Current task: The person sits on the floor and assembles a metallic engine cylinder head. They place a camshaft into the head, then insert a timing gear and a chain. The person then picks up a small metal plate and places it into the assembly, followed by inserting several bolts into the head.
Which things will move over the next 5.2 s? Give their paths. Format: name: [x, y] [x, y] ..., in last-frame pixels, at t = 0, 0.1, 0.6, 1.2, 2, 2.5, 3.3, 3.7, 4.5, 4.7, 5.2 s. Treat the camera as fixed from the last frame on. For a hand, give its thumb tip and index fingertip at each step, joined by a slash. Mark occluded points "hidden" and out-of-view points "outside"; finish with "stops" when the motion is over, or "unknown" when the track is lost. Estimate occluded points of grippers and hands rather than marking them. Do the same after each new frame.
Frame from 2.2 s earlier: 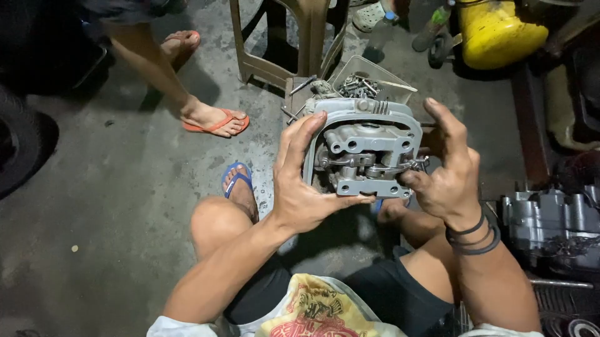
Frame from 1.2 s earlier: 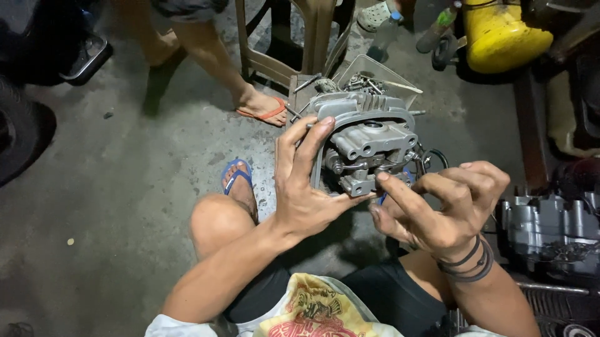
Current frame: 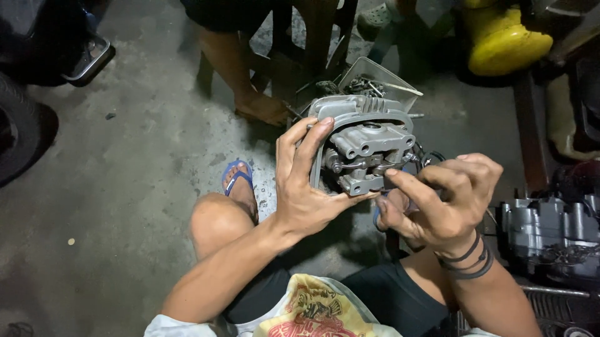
left hand: [374, 192]/[325, 123] [373, 191]/[323, 122] [373, 189]/[323, 123] [371, 189]/[322, 122] [370, 188]/[321, 119] [370, 188]/[319, 116] [360, 183]/[315, 106] [365, 179]/[323, 108] stops
right hand: [383, 197]/[392, 171] [382, 199]/[395, 169] [388, 196]/[393, 169] [384, 201]/[389, 171] [382, 196]/[384, 167] [384, 193]/[383, 167] [385, 177]/[377, 158] [388, 177]/[380, 154] [387, 184]/[382, 150] [384, 184]/[379, 152] [387, 184]/[373, 154]

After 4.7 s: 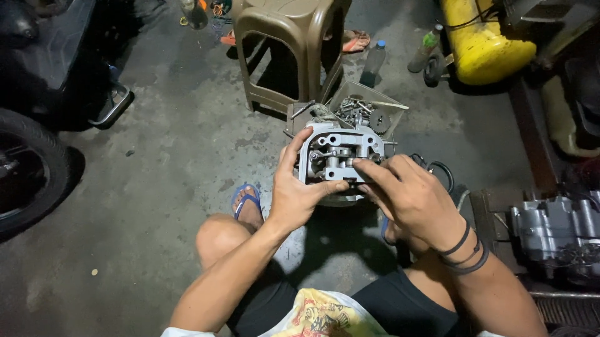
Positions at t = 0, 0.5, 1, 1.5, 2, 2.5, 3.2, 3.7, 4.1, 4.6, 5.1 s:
silver engine cylinder head: [340, 162] [338, 162] [339, 162] [340, 160] [338, 159] [338, 159] [337, 159] [338, 164] [329, 156] [325, 159] [332, 163]
left hand: [348, 187]/[307, 127] [348, 187]/[306, 127] [349, 191]/[307, 127] [349, 197]/[302, 129] [349, 197]/[302, 130] [349, 198]/[301, 130] [347, 200]/[297, 132] [333, 197]/[291, 126] [298, 158]/[292, 124] [277, 147]/[314, 140] [295, 146]/[310, 135]
right hand: [368, 188]/[357, 160] [370, 188]/[351, 161] [370, 190]/[358, 168] [371, 191]/[360, 175] [372, 189]/[355, 173] [373, 188]/[355, 176] [370, 189]/[360, 175] [392, 195]/[414, 170] [385, 185]/[413, 123] [352, 169]/[369, 117] [367, 160]/[375, 142]

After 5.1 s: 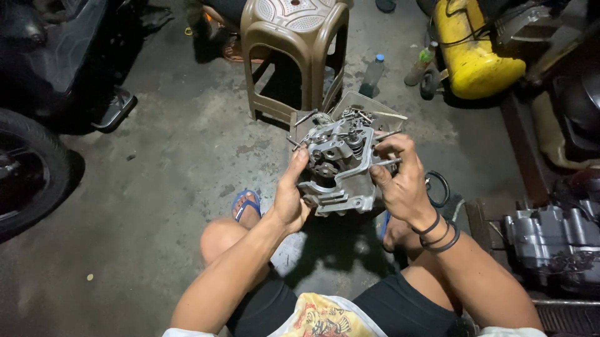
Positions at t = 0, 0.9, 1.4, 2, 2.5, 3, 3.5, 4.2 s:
silver engine cylinder head: [339, 167] [341, 167] [337, 152] [344, 131] [337, 118] [323, 111] [326, 130] [332, 131]
left hand: [305, 149]/[318, 140] [303, 150]/[319, 142] [298, 143]/[302, 141] [318, 144]/[306, 129] [329, 160]/[294, 104] [311, 132]/[276, 92] [301, 122]/[296, 119] [307, 121]/[309, 131]
right hand: [373, 164]/[381, 147] [376, 163]/[385, 144] [383, 120]/[385, 94] [380, 107]/[364, 106] [377, 92]/[349, 98] [359, 105]/[340, 116] [361, 120]/[356, 116] [381, 117]/[368, 135]

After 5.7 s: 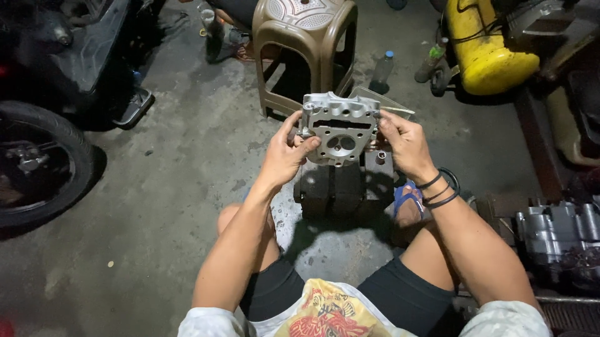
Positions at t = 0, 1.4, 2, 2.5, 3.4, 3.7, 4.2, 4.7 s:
silver engine cylinder head: [340, 129] [342, 127] [332, 135] [344, 159] [343, 164] stops
left hand: [317, 138]/[299, 116] [336, 168]/[307, 102] [316, 131]/[303, 117] [326, 158]/[326, 133] [319, 180]/[321, 152] [325, 187]/[320, 154] [336, 203]/[337, 180] [337, 203]/[339, 176]
right hand: [382, 120]/[377, 108] [360, 162]/[381, 120] [359, 162]/[360, 127] [367, 174]/[367, 171] [392, 163]/[393, 154] [382, 160]/[382, 148] [387, 129]/[384, 120] [386, 125]/[391, 109]

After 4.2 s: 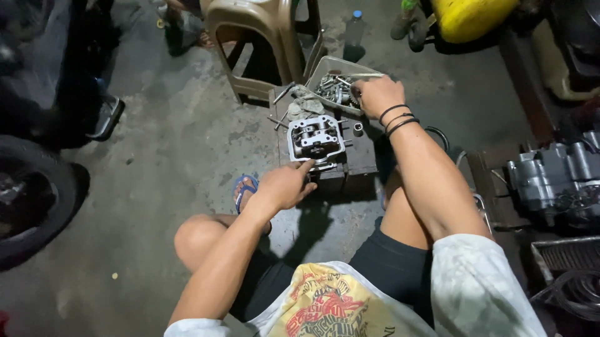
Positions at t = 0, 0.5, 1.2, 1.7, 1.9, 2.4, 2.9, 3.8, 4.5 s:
round toothed timing gear: [357, 94] [359, 85] [364, 76] [305, 99] [299, 103] [297, 106] [294, 99] [300, 94] [300, 96]
left hand: [314, 186]/[313, 161] [313, 186]/[312, 157] [316, 182]/[314, 148] [288, 109]/[287, 95] [281, 111]/[281, 100] [288, 112]/[282, 101] [270, 112]/[258, 90] [282, 104]/[287, 95] [282, 106]/[283, 99]
right hand: [361, 97]/[357, 88] [360, 93]/[363, 74] [376, 69]/[377, 74] [321, 95]/[317, 89] [314, 99]/[311, 93] [313, 102]/[311, 93] [309, 98]/[312, 77] [322, 93]/[320, 77] [324, 93]/[322, 80]

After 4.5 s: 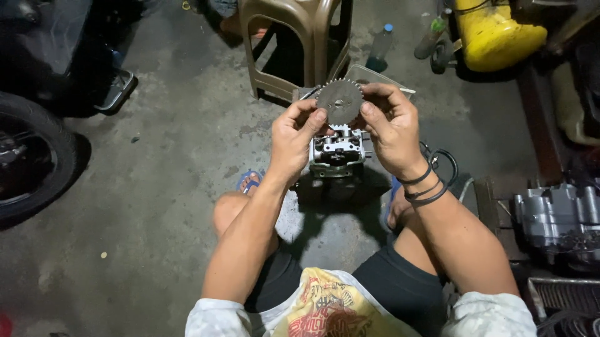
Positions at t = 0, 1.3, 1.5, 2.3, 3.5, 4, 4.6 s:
round toothed timing gear: [339, 102] [343, 119] [344, 122] [345, 120] [337, 119] [336, 108] [341, 109]
left hand: [322, 110]/[322, 103] [331, 122]/[333, 115] [334, 123]/[336, 117] [331, 122]/[333, 115] [327, 121]/[328, 115] [320, 114]/[317, 105] [324, 116]/[322, 104]
right hand: [366, 103]/[364, 89] [355, 114]/[358, 107] [359, 117]/[360, 112] [362, 109]/[364, 96] [380, 98]/[388, 88] [354, 116]/[353, 112] [360, 111]/[359, 107]

